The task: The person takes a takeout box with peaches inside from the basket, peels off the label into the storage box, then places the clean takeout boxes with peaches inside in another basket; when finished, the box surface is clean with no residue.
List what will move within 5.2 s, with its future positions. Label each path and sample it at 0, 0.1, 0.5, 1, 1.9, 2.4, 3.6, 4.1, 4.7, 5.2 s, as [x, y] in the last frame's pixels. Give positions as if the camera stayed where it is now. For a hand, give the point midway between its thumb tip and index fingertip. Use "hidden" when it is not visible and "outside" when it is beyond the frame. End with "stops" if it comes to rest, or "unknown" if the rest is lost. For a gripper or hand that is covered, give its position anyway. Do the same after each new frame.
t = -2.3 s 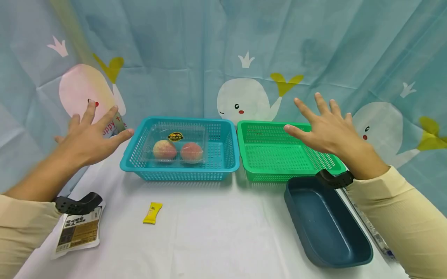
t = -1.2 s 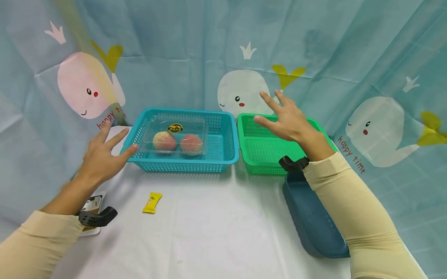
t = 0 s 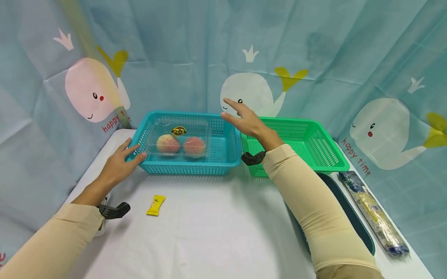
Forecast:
clear plastic takeout box with peaches: [179, 139] [179, 139] [179, 139] [179, 139] [178, 139] [180, 138] [194, 132] [203, 146] [221, 172] [226, 192]
round black and yellow label sticker: [180, 131] [180, 131] [180, 131] [180, 131] [180, 131] [180, 129] [195, 120] [207, 133] [224, 161] [230, 181]
right hand: [218, 106] [215, 107] [204, 110] [198, 122] [194, 134] [199, 123] [227, 120] [244, 135] [262, 166] [264, 185]

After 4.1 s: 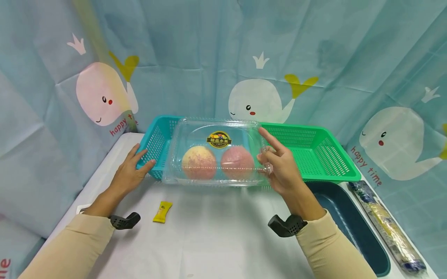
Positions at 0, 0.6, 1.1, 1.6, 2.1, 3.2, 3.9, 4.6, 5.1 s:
clear plastic takeout box with peaches: [217, 153] [233, 180] [237, 200] [236, 209] [236, 213] stops
round black and yellow label sticker: [219, 139] [236, 169] [241, 188] [238, 198] [237, 203] stops
right hand: [256, 142] [274, 174] [276, 194] [272, 202] [271, 207] stops

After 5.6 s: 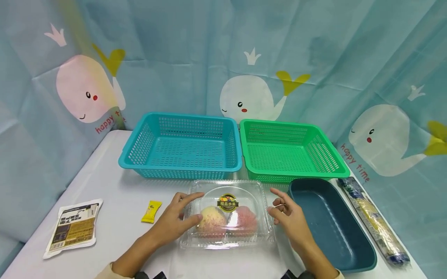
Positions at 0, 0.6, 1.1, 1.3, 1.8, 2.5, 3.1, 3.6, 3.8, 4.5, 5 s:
round black and yellow label sticker: [228, 203] [228, 203] [228, 203] [228, 203] [228, 203] [228, 205] [228, 203] [236, 190] [241, 189] [268, 193] [294, 196]
right hand: [265, 199] [256, 179] [237, 182] [230, 184] [224, 189] [223, 199] [225, 199] [234, 185] [239, 184] [265, 187] [290, 190]

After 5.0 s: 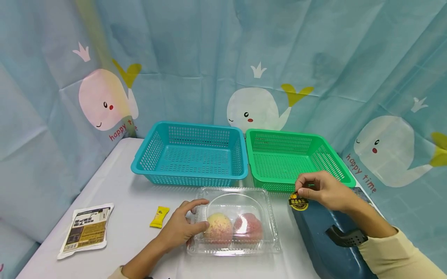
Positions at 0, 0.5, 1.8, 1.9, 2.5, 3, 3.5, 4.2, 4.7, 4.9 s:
round black and yellow label sticker: [298, 202] [314, 207] [313, 222] stops
right hand: [295, 196] [310, 203] [310, 218] [309, 218] [311, 223] [312, 224] [317, 213] [334, 181] [342, 169] [345, 167]

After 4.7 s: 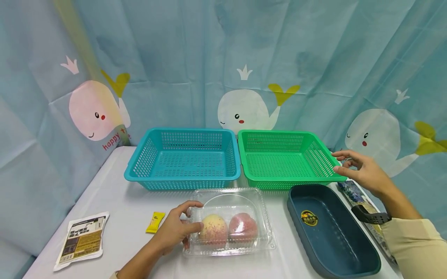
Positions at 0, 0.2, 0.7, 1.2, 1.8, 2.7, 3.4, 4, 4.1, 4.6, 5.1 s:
clear plastic takeout box with peaches: [228, 222] [228, 221] [228, 221] [229, 222] [232, 219] [253, 173] [278, 146] [285, 148] [287, 148] [290, 156] [293, 159]
left hand: [198, 218] [198, 217] [198, 217] [197, 219] [193, 216] [211, 167] [244, 139] [258, 141] [261, 142] [270, 149] [274, 152]
right hand: [332, 164] [335, 162] [336, 167] [330, 174] stops

